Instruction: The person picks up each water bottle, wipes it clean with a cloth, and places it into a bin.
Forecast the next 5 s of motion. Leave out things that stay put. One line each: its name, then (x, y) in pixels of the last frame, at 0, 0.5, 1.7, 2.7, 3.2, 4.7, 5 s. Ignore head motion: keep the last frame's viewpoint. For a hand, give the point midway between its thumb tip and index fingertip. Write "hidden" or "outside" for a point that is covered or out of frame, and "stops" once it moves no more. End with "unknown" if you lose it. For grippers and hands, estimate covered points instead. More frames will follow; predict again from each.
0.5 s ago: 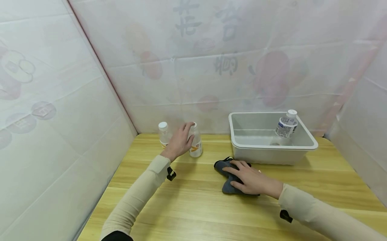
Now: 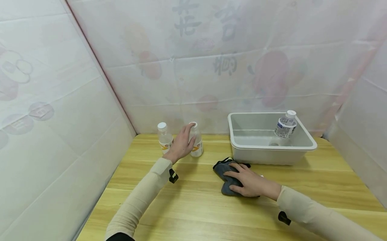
small bottle with orange and white label: (196, 141) (196, 141) (197, 146) (198, 152) (202, 153) stops
dark grey cloth: (232, 178) (232, 178) (227, 171) (219, 155) (217, 149) (213, 147) (212, 148)
left hand: (201, 130) (202, 130) (203, 136) (205, 143) (209, 144) stops
right hand: (233, 182) (233, 182) (231, 172) (222, 155) (221, 149) (216, 142) (213, 140)

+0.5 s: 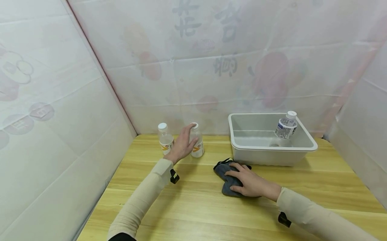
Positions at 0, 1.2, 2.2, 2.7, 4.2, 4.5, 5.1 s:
small bottle with orange and white label: (197, 141) (198, 146) (199, 152) (202, 153) stops
dark grey cloth: (232, 179) (227, 172) (219, 155) (218, 149) (214, 147) stops
left hand: (202, 131) (203, 137) (205, 143) (209, 145) stops
right hand: (233, 182) (231, 172) (223, 155) (221, 150) (216, 142) (214, 140) (212, 141)

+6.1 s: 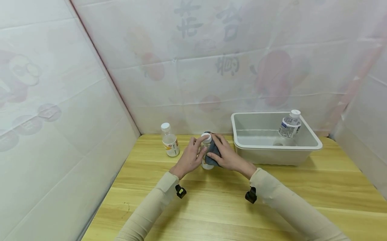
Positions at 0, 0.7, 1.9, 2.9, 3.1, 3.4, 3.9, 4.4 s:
dark grey cloth: (214, 149) (214, 150) (215, 158) (217, 165) (217, 166) (217, 166) (218, 164) (219, 156)
right hand: (215, 143) (216, 144) (217, 150) (218, 155) (219, 156) (219, 158) (220, 154) (221, 147)

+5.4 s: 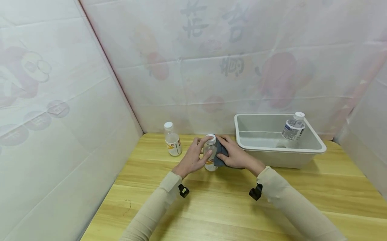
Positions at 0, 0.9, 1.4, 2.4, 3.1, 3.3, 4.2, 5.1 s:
dark grey cloth: (223, 153) (225, 163) (224, 165) (226, 161) stops
right hand: (222, 145) (226, 153) (226, 158) (228, 153) stops

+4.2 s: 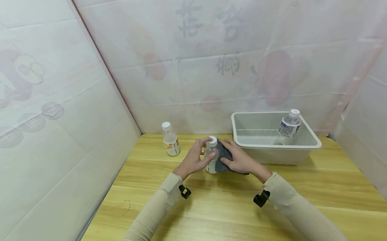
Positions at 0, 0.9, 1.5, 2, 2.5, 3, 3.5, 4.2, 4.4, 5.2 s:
dark grey cloth: (225, 158) (225, 157) (222, 153) (221, 155) (221, 157) (221, 161) (222, 163) (223, 168) (222, 169) (223, 157)
right hand: (225, 149) (225, 148) (223, 144) (222, 145) (223, 146) (223, 150) (224, 153) (225, 159) (224, 158) (225, 148)

